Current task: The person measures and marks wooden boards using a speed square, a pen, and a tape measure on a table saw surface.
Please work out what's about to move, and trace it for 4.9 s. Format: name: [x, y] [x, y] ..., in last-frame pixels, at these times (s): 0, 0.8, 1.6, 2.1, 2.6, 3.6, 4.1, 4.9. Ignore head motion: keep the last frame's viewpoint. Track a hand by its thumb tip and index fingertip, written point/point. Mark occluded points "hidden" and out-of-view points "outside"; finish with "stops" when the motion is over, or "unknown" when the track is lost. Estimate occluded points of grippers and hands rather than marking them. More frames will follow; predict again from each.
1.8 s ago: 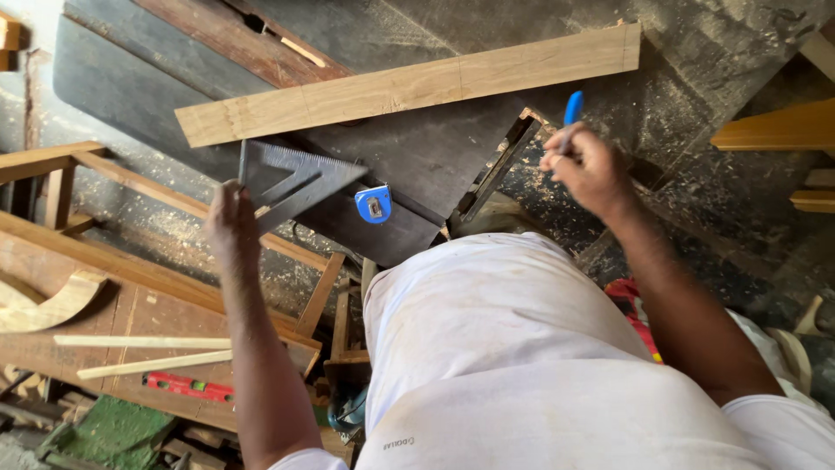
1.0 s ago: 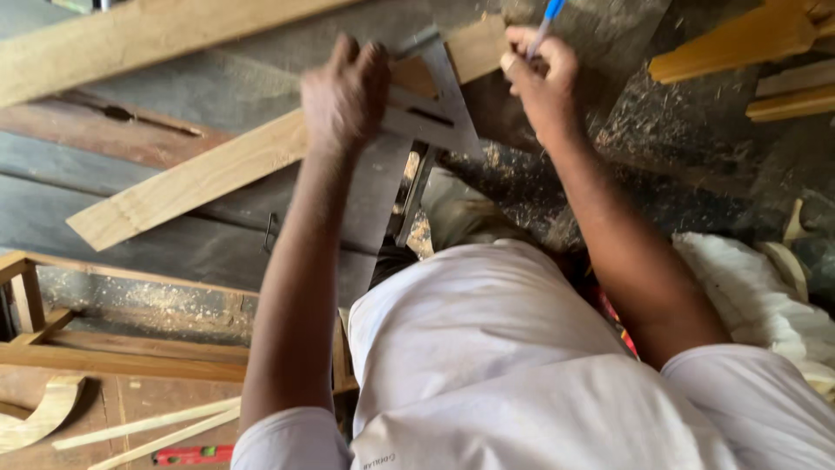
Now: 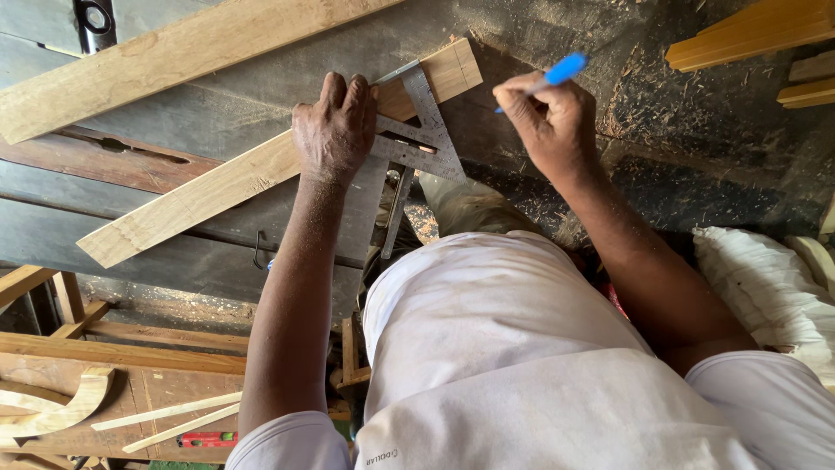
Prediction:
metal speed square: [415, 128] [416, 129] [334, 156] [345, 240] [241, 190] [246, 210] [253, 214] [245, 193]
blue-capped ballpoint pen: [545, 81] [499, 123] [532, 139] [334, 191] [219, 149] [216, 166] [180, 163] [176, 143]
left hand: [372, 88]/[359, 85] [373, 88]/[358, 90] [277, 121]/[283, 130] [336, 211]/[349, 196] [242, 237]/[270, 227] [236, 211]/[254, 206] [235, 212]/[253, 209] [229, 215]/[245, 208]
right hand: [504, 88]/[506, 93] [465, 107]/[461, 108] [491, 137]/[484, 117] [304, 199]/[303, 193] [213, 165]/[191, 147] [209, 178]/[197, 168] [180, 201]/[193, 192] [135, 140]/[156, 139]

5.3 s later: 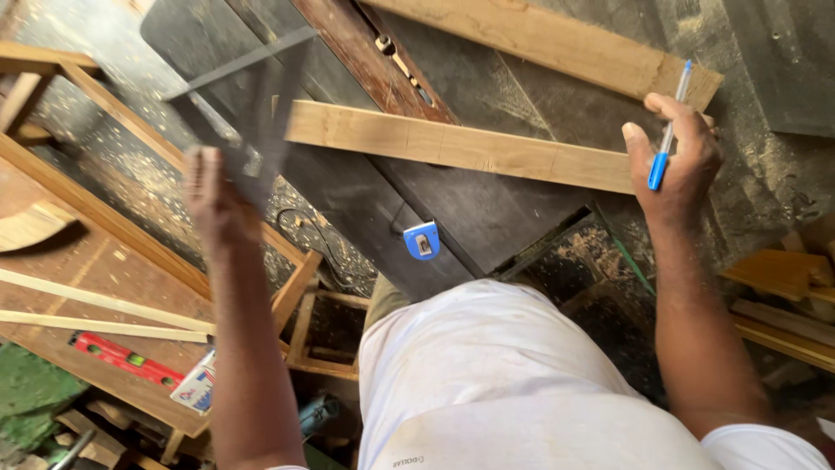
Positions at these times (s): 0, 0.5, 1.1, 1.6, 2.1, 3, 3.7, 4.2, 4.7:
metal speed square: [245, 111] [219, 28] stops
blue-capped ballpoint pen: [669, 128] [610, 44] [660, 62] outside [729, 183] [709, 191] [708, 203] [696, 200] [695, 200]
thick wooden board: [548, 42] [525, 30] [455, 11] [623, 81] [557, 121] [565, 131] stops
narrow wooden board with pen marks: [470, 148] [470, 148] [470, 148] [470, 148] [444, 150] [456, 151] stops
left hand: [216, 147]/[220, 145] [173, 54]/[158, 58] [485, 57]/[484, 35] [660, 89]/[690, 20] [640, 138]/[637, 105] [534, 191]/[585, 117] [531, 190]/[578, 118] [533, 190]/[583, 119] [534, 191]/[586, 119]
right hand: [627, 128]/[651, 102] [562, 86]/[595, 25] [572, 89]/[643, 24] outside [705, 179]/[732, 154] [687, 187]/[702, 170] [692, 187]/[707, 175] [677, 193]/[703, 176] [678, 192]/[701, 176]

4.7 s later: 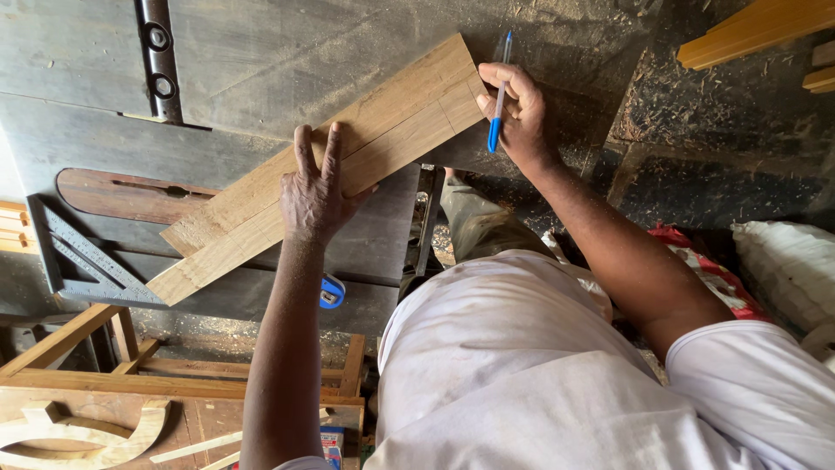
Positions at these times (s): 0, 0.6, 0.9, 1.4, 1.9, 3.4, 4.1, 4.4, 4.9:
blue-capped ballpoint pen: [500, 94] [500, 93] [504, 92] [511, 82] [504, 86] [491, 77] [494, 74] [496, 76] [503, 76]
narrow wooden board with pen marks: [337, 180] [331, 184] [329, 187] [320, 193] [305, 206] [297, 210] [300, 206] [317, 199] [317, 199]
left hand: [372, 192]/[333, 122] [372, 196]/[331, 126] [380, 188]/[335, 120] [392, 181]/[342, 118] [391, 183]/[335, 120] [382, 185]/[324, 129] [384, 183]/[323, 131] [367, 189]/[311, 141] [60, 277]/[26, 269]
right hand: [479, 99]/[484, 70] [481, 96]/[483, 71] [481, 95]/[485, 66] [495, 93]/[495, 63] [488, 96]/[489, 70] [480, 95]/[471, 73] [481, 96]/[473, 71] [477, 98]/[477, 70] [479, 89]/[486, 60]

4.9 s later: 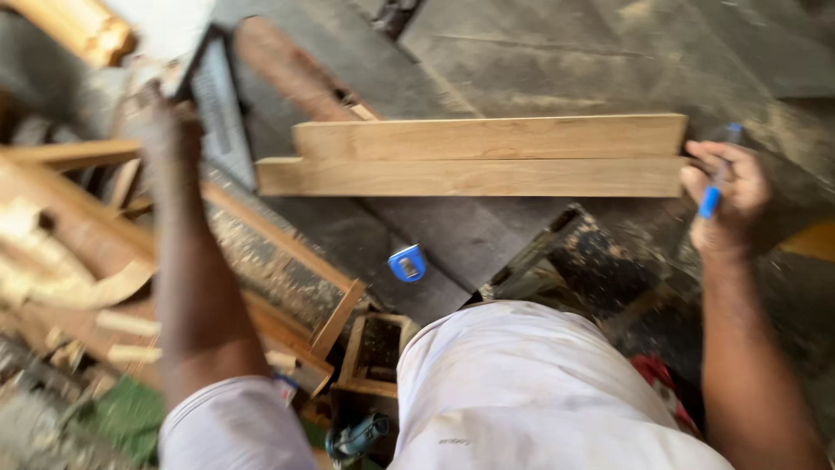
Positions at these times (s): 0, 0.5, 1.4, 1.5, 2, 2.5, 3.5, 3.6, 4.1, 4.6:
metal speed square: [215, 107] [320, 147] [582, 246] [593, 236] [638, 212] [557, 148] [609, 167] [610, 167] [607, 168] [602, 167]
blue-capped ballpoint pen: [719, 174] [738, 180] [676, 302] [690, 314] [696, 306] [748, 231] [710, 207] [714, 203] [717, 181] [713, 183]
right hand: [687, 172]/[708, 152] [711, 168]/[730, 154] [644, 293]/[640, 287] [649, 288]/[641, 282] [651, 281]/[647, 263] [710, 220]/[732, 203] [690, 196]/[698, 180] [692, 194]/[704, 175] [699, 174]/[715, 154] [699, 180]/[708, 159]

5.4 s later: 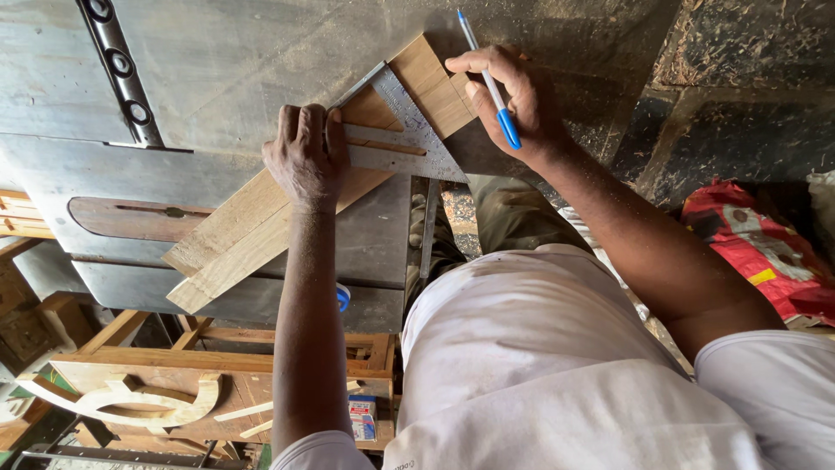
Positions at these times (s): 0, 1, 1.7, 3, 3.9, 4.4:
metal speed square: [389, 131] [396, 127] [399, 127] [370, 176] [347, 164] [347, 161]
blue-capped ballpoint pen: [489, 81] [501, 92] [448, 80] [400, 98] [327, 112] [331, 106]
left hand: [331, 108]/[324, 115] [333, 106]/[325, 115] [337, 104]/[325, 115] [352, 230]/[372, 204] [361, 202]/[383, 206] [357, 202]/[381, 203]
right hand: [475, 86]/[458, 65] [462, 76]/[452, 68] [417, 78]/[414, 67] [362, 115]/[361, 106] [319, 128]/[304, 120] [326, 120]/[309, 116]

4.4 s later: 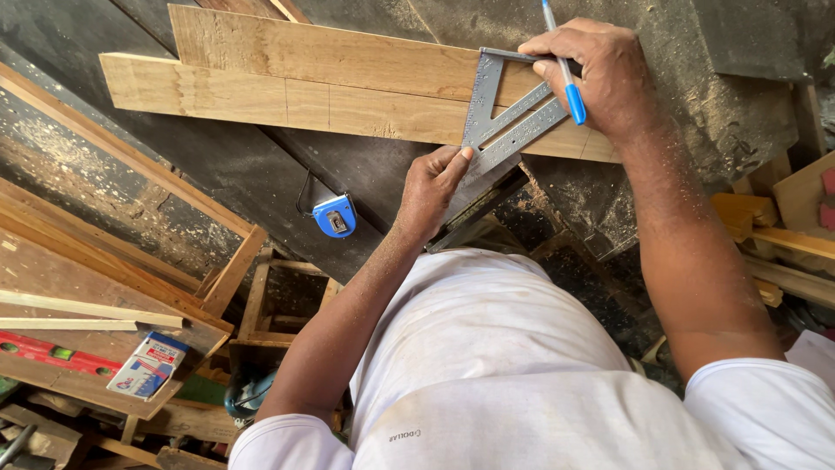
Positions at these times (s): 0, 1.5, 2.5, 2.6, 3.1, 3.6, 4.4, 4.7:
metal speed square: [506, 112] [497, 130] [406, 100] [385, 96] [368, 93] [377, 93] [370, 111] [376, 93]
blue-capped ballpoint pen: [564, 63] [484, 30] [437, 59] [412, 60] [395, 59] [400, 65] [314, 30] [353, 15]
left hand: [469, 151]/[476, 167] [471, 151]/[477, 165] [371, 140]/[384, 151] [352, 138]/[366, 151] [343, 132]/[355, 150] stops
right hand: [540, 67]/[530, 49] [463, 64]/[480, 64] [422, 48]/[410, 31] [400, 46]/[386, 27] [379, 43]/[361, 24] [381, 25]/[369, 20] [301, 59]/[321, 60] [330, 4]/[351, 13]

